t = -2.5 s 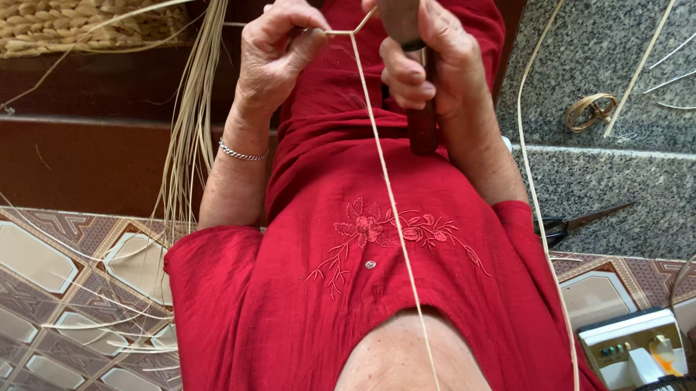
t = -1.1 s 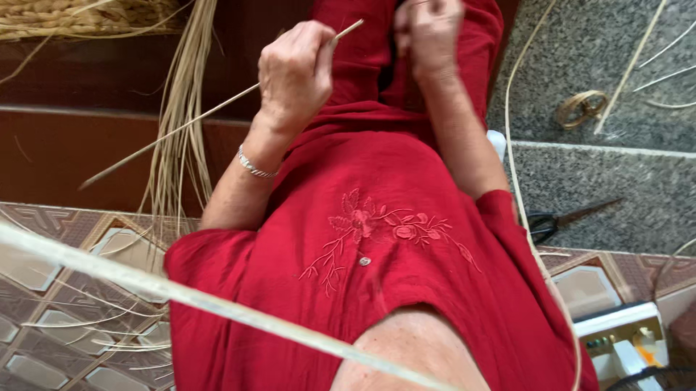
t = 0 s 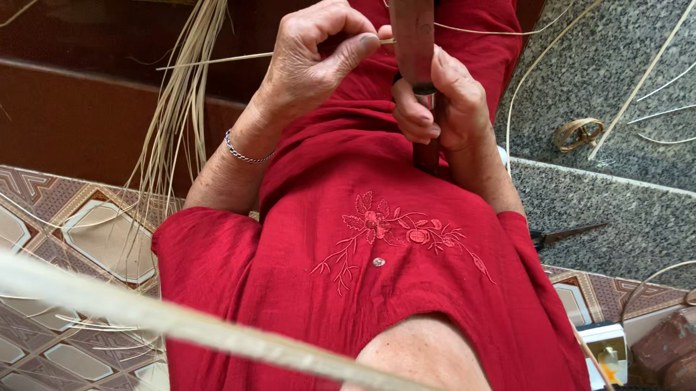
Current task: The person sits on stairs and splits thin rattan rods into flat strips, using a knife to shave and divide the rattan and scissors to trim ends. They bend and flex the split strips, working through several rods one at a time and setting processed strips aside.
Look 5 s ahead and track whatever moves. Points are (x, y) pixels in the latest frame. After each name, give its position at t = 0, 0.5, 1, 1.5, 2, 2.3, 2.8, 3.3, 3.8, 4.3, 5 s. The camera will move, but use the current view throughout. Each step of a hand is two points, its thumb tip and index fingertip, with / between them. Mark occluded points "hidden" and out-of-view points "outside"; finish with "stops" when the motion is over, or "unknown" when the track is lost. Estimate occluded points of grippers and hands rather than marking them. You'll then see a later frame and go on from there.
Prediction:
knife with dark wooden handle: (422, 83) (425, 84) (420, 84) (421, 86) (419, 87) (419, 84) (418, 89) (407, 85) (397, 83) (414, 71) (391, 69)
thin rattan rod: (272, 54) (274, 46) (273, 48) (280, 47) (285, 49) (279, 57) (285, 42) (288, 47) (277, 48) (275, 32) (298, 40)
left hand: (374, 39)/(368, 37) (377, 36)/(370, 35) (381, 39)/(372, 41) (387, 38)/(381, 42) (391, 46)/(384, 44) (385, 50)/(382, 43) (378, 60)/(366, 54) (374, 60)/(368, 54) (362, 52)/(345, 50) (338, 43)/(336, 33) (343, 49)/(338, 43)
right hand: (444, 53)/(391, 36) (451, 53)/(395, 34) (445, 63)/(395, 39) (448, 65)/(398, 41) (448, 61)/(406, 47) (451, 57)/(413, 44) (448, 77)/(386, 57) (433, 63)/(380, 53) (427, 65)/(369, 42) (446, 54)/(380, 16) (421, 54)/(363, 35)

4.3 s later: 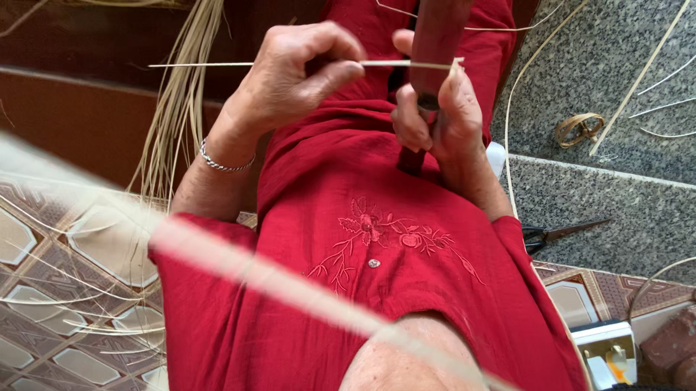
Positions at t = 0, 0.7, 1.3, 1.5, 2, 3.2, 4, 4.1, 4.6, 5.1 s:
knife with dark wooden handle: (426, 93) (407, 93) (409, 93) (402, 91) (403, 79) (478, 56) (327, 17) (312, 12) (301, 1) outside
thin rattan rod: (307, 64) (326, 70) (326, 70) (337, 69) (332, 56) outside outside outside outside outside
left hand: (359, 70)/(357, 62) (364, 75)/(359, 70) (359, 74)/(352, 67) (361, 74)/(356, 67) (344, 61)/(338, 52) (312, 9)/(313, 1) outside outside outside outside
right hand: (455, 80)/(396, 47) (433, 80)/(382, 65) (435, 77)/(371, 66) (429, 74)/(375, 65) (434, 59)/(364, 37) (527, 28)/outside outside outside outside outside

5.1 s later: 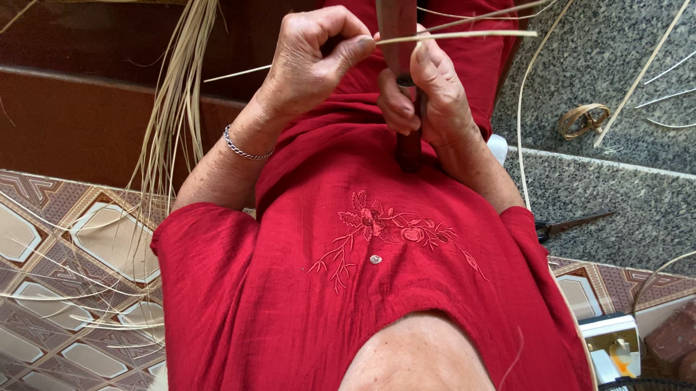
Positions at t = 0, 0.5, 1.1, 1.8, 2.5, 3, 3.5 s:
knife with dark wooden handle: (403, 74) (412, 76) (410, 73) (411, 73) outside (348, 57) (436, 66)
thin rattan rod: (374, 42) (379, 48) (391, 47) (396, 49) outside (332, 16) (418, 36)
long flat rattan strip: hidden hidden hidden hidden (178, 344) outside outside
right hand: (429, 48)/(388, 46) (437, 45)/(382, 50) (438, 48)/(394, 49) (438, 48)/(382, 52) outside (338, 27)/(326, 29) (455, 33)/(406, 36)

